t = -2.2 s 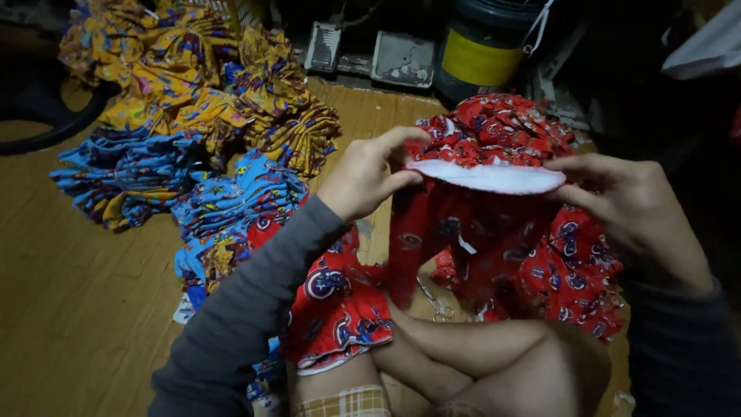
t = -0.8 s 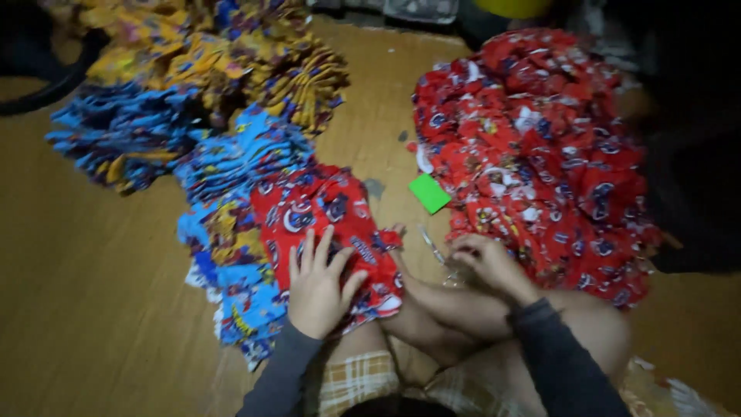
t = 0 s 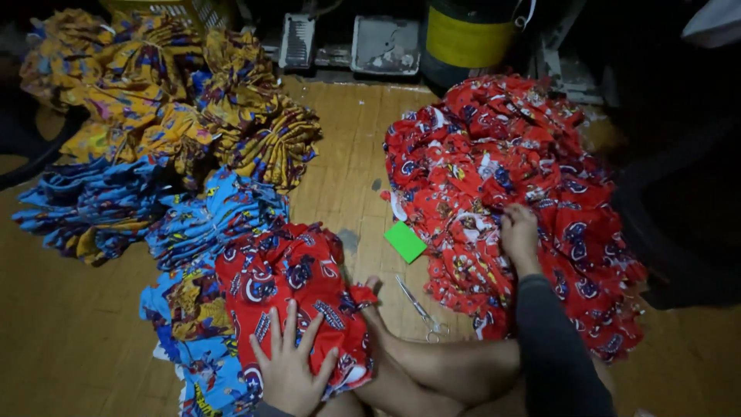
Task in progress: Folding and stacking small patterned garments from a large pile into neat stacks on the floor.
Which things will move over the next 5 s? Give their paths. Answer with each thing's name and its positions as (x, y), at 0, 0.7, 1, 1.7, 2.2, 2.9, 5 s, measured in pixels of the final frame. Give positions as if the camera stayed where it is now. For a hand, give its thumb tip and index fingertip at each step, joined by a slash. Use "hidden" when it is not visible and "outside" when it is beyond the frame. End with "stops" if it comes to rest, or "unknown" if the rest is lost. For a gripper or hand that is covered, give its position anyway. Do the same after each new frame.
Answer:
red patterned shorts: hidden (442, 292) (417, 287) (439, 299) (399, 299) (397, 303) (395, 297)
left hand: (338, 354)/(319, 317) (404, 284)/(404, 269) (384, 274)/(383, 271) (425, 315)/(422, 289) (385, 269)/(391, 282) (388, 287)/(381, 255) (390, 285)/(369, 254)
right hand: (507, 219)/(507, 210) (514, 265)/(504, 269) (490, 258)/(481, 258) (476, 269)/(467, 270) (435, 286)/(424, 280) (432, 315)/(430, 315) (434, 322)/(431, 314)

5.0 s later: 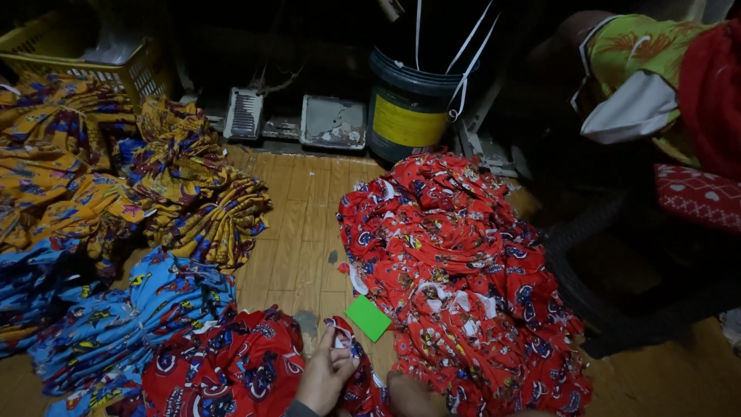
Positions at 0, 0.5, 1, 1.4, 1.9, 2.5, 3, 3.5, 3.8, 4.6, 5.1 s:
red patterned shorts: (357, 373) (358, 372) (341, 373) (346, 376) stops
left hand: (354, 362)/(328, 327) (356, 362)/(340, 332) (341, 375)/(329, 351) (340, 368)/(331, 347) (339, 368)/(334, 346) (339, 367)/(336, 349) (341, 371)/(340, 355) (342, 369)/(341, 355) (341, 368)/(340, 354) (338, 362)/(337, 357) (334, 345)/(330, 345)

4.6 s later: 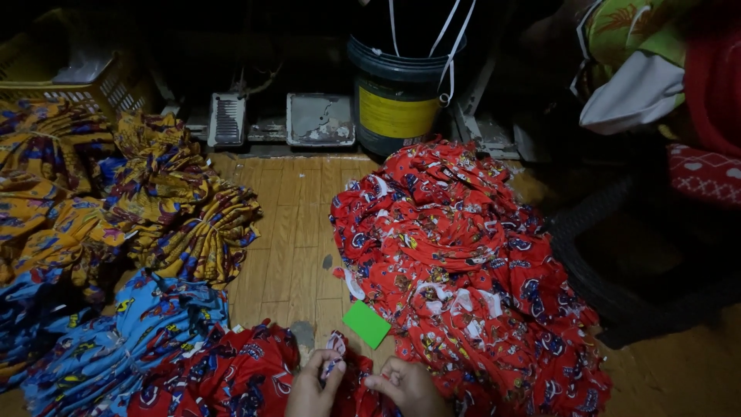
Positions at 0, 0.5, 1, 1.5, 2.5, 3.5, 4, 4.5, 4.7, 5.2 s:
red patterned shorts: (351, 380) (351, 383) (372, 390) (368, 389) (354, 405) (357, 411) (349, 398) (354, 404) stops
metal scissors: hidden hidden outside outside (409, 355) (378, 388) (384, 411) (384, 390) (384, 389) (387, 410)
left hand: (339, 368)/(338, 362) (331, 352)/(328, 352) (367, 364)/(365, 342) (360, 358)/(360, 345) (351, 364)/(336, 354) (367, 400)/(368, 365) outside/(383, 386) (371, 409)/(366, 396) (371, 409)/(374, 387) outside/(379, 383)
right hand: (369, 382)/(383, 389) (384, 366)/(384, 366) (384, 346)/(381, 325) (386, 353)/(382, 333) (411, 362)/(408, 356) (387, 389)/(384, 395) (382, 400)/(386, 414) (387, 379)/(388, 397) (386, 378)/(388, 393) (381, 395)/(387, 407)

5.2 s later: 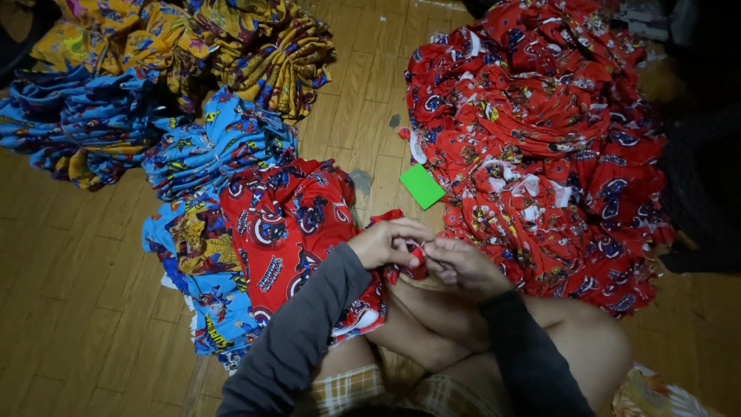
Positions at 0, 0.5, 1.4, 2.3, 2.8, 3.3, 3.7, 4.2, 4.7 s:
red patterned shorts: (403, 249) (403, 249) (406, 249) (392, 235) (449, 241) (439, 236) (413, 245) (418, 237) (406, 238)
metal scissors: (431, 257) (424, 255) (423, 229) (414, 248) (470, 279) (461, 263) (452, 252) (459, 236) (449, 235)
left hand: (418, 265)/(428, 236) (418, 272)/(434, 241) (376, 191)/(373, 187) (335, 176)/(332, 172) (420, 223)/(418, 212) (433, 270)/(439, 237) (407, 206)/(404, 228) (433, 244)/(420, 229) (420, 221)/(401, 223)
right hand: (428, 245)/(431, 255) (427, 246)/(421, 258) (412, 235)/(425, 233) (415, 258)/(420, 258) (483, 201)/(495, 232) (483, 200)/(488, 226) (465, 210)/(452, 207) (451, 215)/(449, 238) (418, 242)/(433, 226)

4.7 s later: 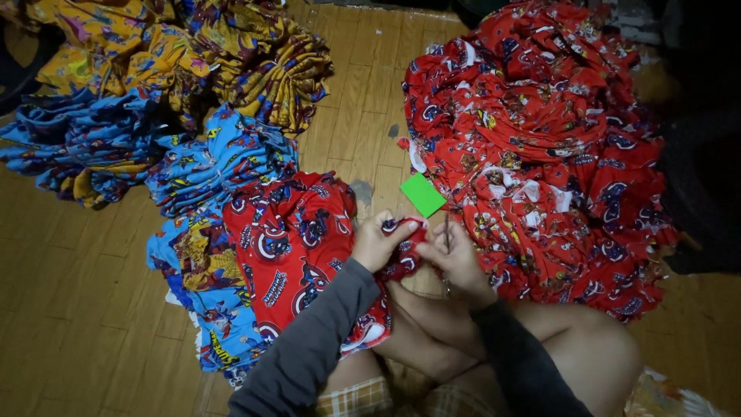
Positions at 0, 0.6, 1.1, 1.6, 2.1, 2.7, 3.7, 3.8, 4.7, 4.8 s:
red patterned shorts: (405, 246) (407, 244) (412, 246) (426, 248) (477, 275) (486, 231) (301, 239) (296, 270) (279, 258) (279, 258)
metal scissors: (447, 241) (458, 232) (459, 230) (456, 224) hidden hidden hidden hidden hidden hidden
left hand: (418, 228)/(400, 231) (393, 208)/(392, 202) (408, 228)/(398, 209) (401, 222)/(403, 217) (445, 281)/(452, 256) (438, 223)/(419, 196) (275, 342)/(264, 346) (296, 378)/(282, 368) (376, 317)/(363, 283) (373, 318)/(360, 284)
right hand: (417, 249)/(432, 232) (439, 229)/(434, 228) (441, 228)/(442, 225) (446, 238)/(448, 215) (488, 282)/(503, 273) (567, 236)/(591, 209) (391, 305)/(376, 267) (384, 342)/(371, 327) (585, 192)/(579, 196) (588, 193)/(585, 195)

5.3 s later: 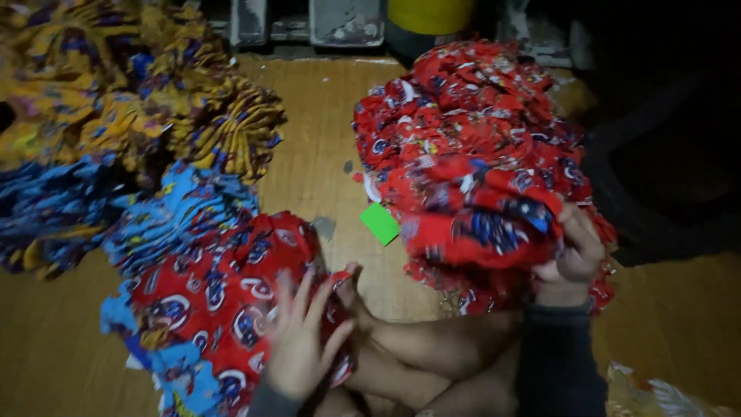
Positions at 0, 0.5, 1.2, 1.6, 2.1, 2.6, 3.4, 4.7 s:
red patterned shorts: (484, 218) (342, 237) (348, 241) (349, 255) (327, 248) (287, 192) (208, 277) (250, 236)
metal scissors: hidden (445, 296) hidden hidden (371, 265) hidden hidden hidden
left hand: (349, 325)/(324, 286) (307, 212)/(309, 209) (346, 237)/(341, 225) (341, 230)/(336, 222) (298, 216)/(292, 208) outside (172, 335)/(158, 312) (94, 210)/(94, 198)
right hand: (564, 219)/(551, 214) (436, 249)/(432, 244) (426, 268)/(429, 257) (425, 262)/(425, 254) (376, 281)/(376, 260) (514, 192)/(513, 177) (332, 219)/(340, 219) (387, 137)/(358, 131)

